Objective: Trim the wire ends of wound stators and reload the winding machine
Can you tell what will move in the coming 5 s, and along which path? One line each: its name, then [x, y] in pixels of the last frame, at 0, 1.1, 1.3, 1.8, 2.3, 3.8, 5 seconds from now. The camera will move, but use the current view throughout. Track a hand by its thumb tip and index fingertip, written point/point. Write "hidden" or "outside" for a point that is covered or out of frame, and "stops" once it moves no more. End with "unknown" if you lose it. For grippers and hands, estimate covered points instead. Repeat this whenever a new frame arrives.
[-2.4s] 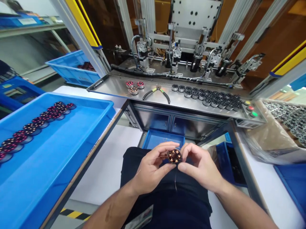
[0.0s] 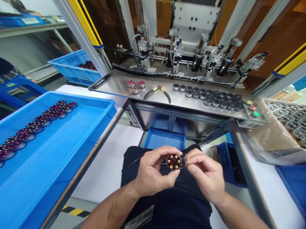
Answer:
copper-wound stator: [174, 162] [180, 167] [180, 165] [182, 160] [181, 155] [188, 161] [189, 164]
left hand: [178, 170]/[181, 153] [185, 181]/[190, 163] [188, 180]/[191, 162] [188, 169]/[185, 151] [179, 160]/[186, 152] [188, 171]/[187, 151] [189, 163]/[194, 162]
right hand: [188, 165]/[187, 167] [184, 187]/[183, 173] [184, 175]/[183, 172] [192, 162]/[190, 164] [192, 156]/[189, 161] [192, 152]/[190, 162] [199, 168]/[195, 167]

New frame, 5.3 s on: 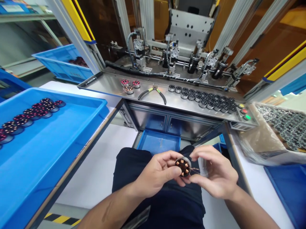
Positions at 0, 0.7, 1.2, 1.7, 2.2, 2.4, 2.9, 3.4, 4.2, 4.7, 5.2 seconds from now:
copper-wound stator: [183, 167] [182, 180] [173, 168] [180, 168] [180, 163] [184, 163] [175, 152] [180, 163] [179, 160] [177, 161] [172, 169]
left hand: [184, 171]/[187, 163] [166, 161]/[185, 168] [161, 178]/[166, 151] [178, 191]/[176, 160] [182, 177]/[188, 157] [186, 187]/[177, 157] [177, 165]/[171, 152] [180, 177]/[177, 163] [184, 171]/[185, 151] [179, 168]/[182, 157] [172, 173]/[182, 164]
right hand: [191, 177]/[199, 154] [194, 178]/[188, 177] [190, 163]/[188, 172] [194, 159]/[193, 169] [197, 161]/[195, 170] [198, 157]/[197, 167] [178, 162]/[181, 176] [191, 161]/[174, 166] [187, 167]/[189, 172] [194, 156]/[196, 164] [184, 167]/[181, 170]

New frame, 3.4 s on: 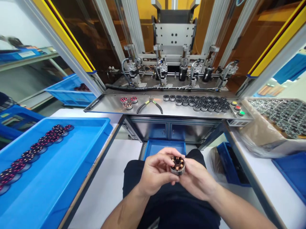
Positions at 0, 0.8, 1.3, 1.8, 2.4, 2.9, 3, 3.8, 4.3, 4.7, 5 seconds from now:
copper-wound stator: [178, 165] [178, 163] [177, 165] [172, 172] [132, 157] [129, 163] [134, 161] [158, 159] [158, 161] [156, 162] [157, 166]
green and black wire cutters: [150, 103] [150, 103] [150, 103] [150, 103] [148, 103] [168, 121] [178, 173] [182, 181] stops
left hand: [179, 179]/[175, 166] [185, 173]/[182, 154] [179, 171]/[180, 160] [173, 177]/[180, 166] [134, 161]/[134, 150] [128, 161]/[130, 155] [136, 159]/[138, 152] [163, 164]/[160, 151] [163, 167]/[161, 153] [158, 166]/[158, 157] [159, 167]/[160, 160]
right hand: [187, 163]/[174, 170] [186, 169]/[188, 173] [192, 158]/[195, 165] [182, 169]/[180, 173] [150, 106]/[155, 102] [173, 121]/[172, 120] [183, 165]/[181, 165] [186, 193]/[174, 171] [182, 191]/[170, 170] [184, 192]/[171, 171] [185, 193]/[171, 171]

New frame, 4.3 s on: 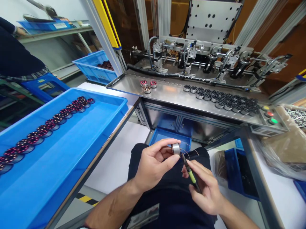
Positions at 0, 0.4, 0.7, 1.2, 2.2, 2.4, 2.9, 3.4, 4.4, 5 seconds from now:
copper-wound stator: [175, 149] [174, 151] [175, 154] [178, 156] [179, 156] [178, 154] [177, 157] [176, 157] [86, 134] [66, 112]
green and black wire cutters: [190, 173] [191, 174] [191, 175] [193, 171] [202, 179] [201, 183] [197, 181] [198, 177] [168, 89] [167, 90]
left hand: [179, 156]/[179, 142] [175, 154]/[178, 146] [175, 155]/[179, 149] [178, 159]/[183, 152] [178, 164]/[183, 154] [177, 160]/[184, 153] [175, 163]/[177, 149] [175, 162]/[178, 150] [92, 135]/[85, 125] [71, 113]/[65, 110]
right hand: [191, 185]/[184, 161] [193, 186]/[185, 163] [193, 187]/[185, 162] [194, 182]/[187, 160] [206, 201]/[198, 168] [206, 209]/[197, 171] [205, 209]/[191, 170] [199, 198]/[190, 165] [167, 93]/[169, 87] [163, 92]/[168, 88]

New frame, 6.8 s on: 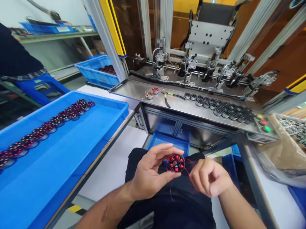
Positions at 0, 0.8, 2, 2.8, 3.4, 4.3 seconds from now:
red-wound stator: [176, 163] [175, 150] [182, 161] [185, 165] stops
left hand: [179, 173]/[172, 144] [177, 161]/[172, 136] [185, 169]/[183, 148] [188, 172]/[190, 155] [186, 173]/[187, 151] [189, 175]/[185, 149]
right hand: [207, 192]/[206, 195] [191, 180]/[181, 171] [189, 176]/[194, 170] [193, 172]/[197, 167] [189, 169]/[194, 156] [196, 166]/[195, 168]

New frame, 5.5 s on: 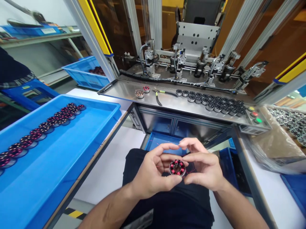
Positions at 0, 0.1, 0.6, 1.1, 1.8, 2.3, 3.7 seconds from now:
red-wound stator: [177, 169] [179, 171] [180, 167] [180, 163] [183, 166] [184, 164] [180, 166]
left hand: [183, 183]/[179, 149] [184, 183]/[180, 152] [187, 182]/[179, 149] [189, 187]/[179, 148] [163, 174]/[168, 159] [181, 178]/[180, 160] [178, 173]/[178, 164]
right hand: [184, 186]/[182, 162] [187, 191]/[181, 169] [192, 172]/[189, 173] [192, 167]/[188, 171] [194, 161]/[190, 169] [197, 166]/[193, 170] [187, 154]/[187, 165]

